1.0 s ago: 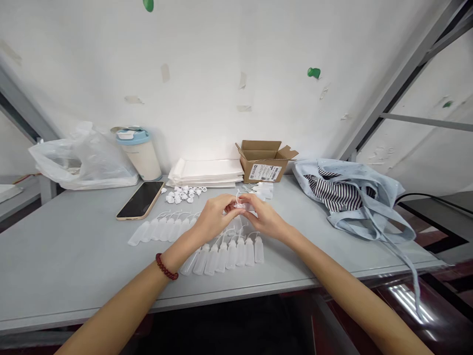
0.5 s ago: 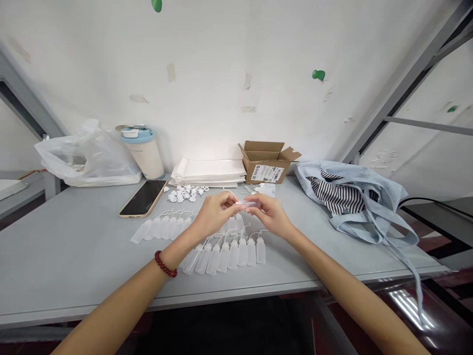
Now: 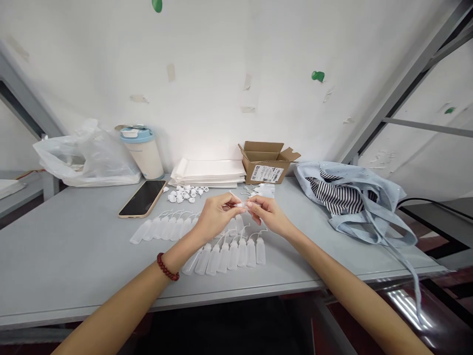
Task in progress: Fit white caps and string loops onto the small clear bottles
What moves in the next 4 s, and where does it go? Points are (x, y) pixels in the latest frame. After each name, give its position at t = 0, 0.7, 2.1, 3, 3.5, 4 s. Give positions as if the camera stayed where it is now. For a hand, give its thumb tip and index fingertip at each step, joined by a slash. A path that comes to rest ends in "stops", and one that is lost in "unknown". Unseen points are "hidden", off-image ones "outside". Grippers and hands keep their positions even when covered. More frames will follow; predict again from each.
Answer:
left hand: (245, 208)/(242, 209) (247, 208)/(244, 210) (249, 207)/(239, 223) (245, 199)/(238, 218) (246, 203)/(238, 220) (244, 208)/(238, 216)
right hand: (247, 203)/(245, 210) (246, 203)/(243, 208) (250, 199)/(248, 206) (249, 202)/(246, 200) (250, 201)/(248, 205) (251, 197)/(260, 210)

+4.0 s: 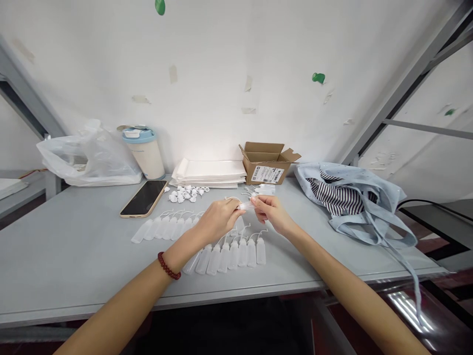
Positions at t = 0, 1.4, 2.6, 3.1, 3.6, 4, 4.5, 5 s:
small clear bottle: (249, 204) (251, 202) (265, 193) (263, 194) (261, 194) hidden hidden hidden
small clear bottle: (261, 252) (261, 252) (261, 252) (261, 252) (261, 252) (262, 254) (271, 248) (263, 220)
white bottle cap: (242, 207) (244, 204) (259, 190) hidden hidden hidden hidden hidden
white bottle cap: hidden hidden hidden hidden hidden hidden (205, 198) (228, 206)
left hand: (245, 208)/(238, 216) (243, 204)/(236, 219) (200, 197)/(203, 194) (194, 201)/(201, 199) (196, 201)/(202, 198) (201, 201)/(205, 197) (203, 200)/(206, 197) (231, 206)/(230, 211)
right hand: (251, 197)/(261, 210) (251, 199)/(249, 202) (262, 192)/(260, 190) (264, 196)/(261, 191) (266, 203)/(273, 211) (261, 250)/(278, 255) (268, 243)/(282, 248) (260, 216)/(270, 226)

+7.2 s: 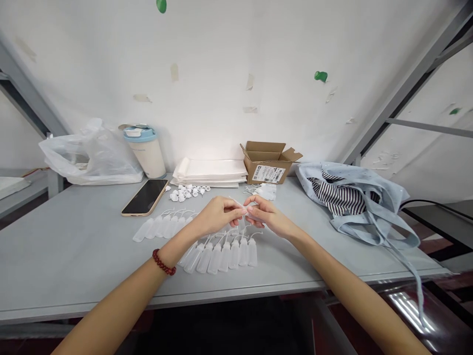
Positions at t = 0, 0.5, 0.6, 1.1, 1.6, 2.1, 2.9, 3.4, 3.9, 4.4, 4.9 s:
white bottle cap: (244, 210) (244, 210) (243, 211) (243, 210) (241, 204) (240, 202) (236, 203) (240, 203) stops
left hand: (247, 211)/(244, 221) (247, 211)/(246, 219) (247, 214)/(248, 218) (248, 214)/(249, 220) (244, 201)/(240, 209) (242, 200)/(239, 205) (242, 195)/(233, 214) (244, 197)/(236, 218) (246, 206)/(233, 219) (246, 205)/(234, 216) (245, 201)/(235, 218)
right hand: (247, 206)/(247, 208) (247, 206)/(246, 208) (247, 207)/(245, 209) (247, 206)/(244, 208) (247, 206)/(246, 204) (250, 201)/(250, 212) (247, 206)/(242, 202) (248, 205)/(244, 204) (249, 201)/(260, 213) (249, 198)/(253, 214) (246, 207)/(242, 212)

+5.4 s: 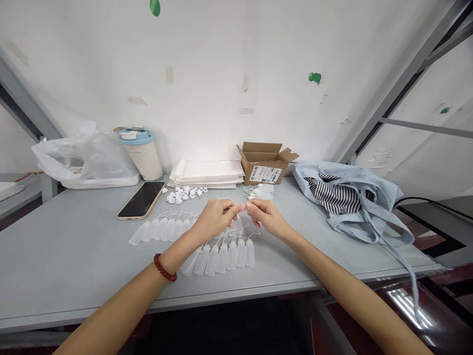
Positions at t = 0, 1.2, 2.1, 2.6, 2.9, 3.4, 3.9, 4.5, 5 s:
small clear bottle: (248, 206) (262, 190) (261, 190) hidden hidden hidden hidden hidden hidden
small clear bottle: (250, 255) (250, 255) (250, 255) (252, 255) (260, 252) (257, 216) (251, 206) (249, 211) (248, 211)
white bottle cap: (242, 207) (256, 188) hidden hidden hidden hidden hidden hidden hidden
white bottle cap: hidden hidden hidden (195, 205) (196, 206) (200, 195) (232, 200) (241, 209) (240, 210)
left hand: (244, 206)/(236, 221) (193, 196)/(200, 194) (193, 201)/(200, 198) (194, 207)/(197, 207) (193, 209)/(197, 208) (203, 197)/(197, 202) (237, 201)/(235, 203) (243, 208)/(241, 214) (243, 211)/(241, 217)
right hand: (246, 203)/(246, 216) (261, 190)/(259, 184) (249, 244)/(268, 254) (252, 252)/(269, 257) (258, 249)/(271, 253) (256, 214)/(264, 224) (248, 206)/(247, 214) (245, 206)/(249, 217) (242, 210)/(249, 214)

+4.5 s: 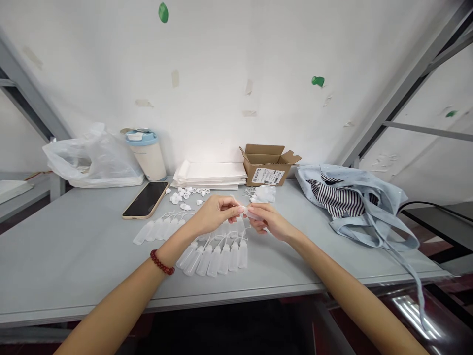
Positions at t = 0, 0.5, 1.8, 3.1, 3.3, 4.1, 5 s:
small clear bottle: (252, 213) (250, 213) (249, 211) (249, 207) (250, 208) (254, 198) (262, 198)
white bottle cap: (244, 210) (243, 212) (242, 209) (240, 206) (241, 208) (247, 195) (255, 195)
left hand: (246, 209)/(244, 216) (246, 212)/(243, 218) (246, 208)/(244, 216) (243, 204)/(239, 217) (244, 205)/(238, 221) (223, 198)/(225, 205) (198, 204)/(202, 205)
right hand: (247, 207)/(251, 219) (245, 211)/(252, 215) (245, 204)/(256, 216) (248, 207)/(243, 203) (249, 206)/(245, 206) (256, 194)/(254, 203) (263, 202)/(263, 200)

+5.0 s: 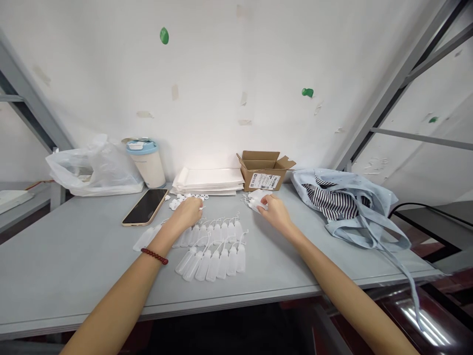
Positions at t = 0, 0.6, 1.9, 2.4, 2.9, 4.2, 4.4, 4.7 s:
small clear bottle: (241, 260) (241, 260) (251, 244) (248, 220) stops
white bottle cap: hidden (205, 204) (219, 206) (233, 208) (239, 213) (242, 215) stops
left hand: (197, 210)/(201, 210) (204, 207)/(207, 201) (220, 208)/(221, 207) (235, 209)/(233, 205) (239, 212)/(239, 210) (241, 211)/(240, 214) (242, 211)/(235, 214) (243, 218)/(233, 213)
right hand: (260, 206)/(261, 205) (246, 230)/(261, 243) (248, 244)/(260, 252) (245, 217)/(247, 231) (243, 216)/(251, 231) (244, 208)/(256, 219) stops

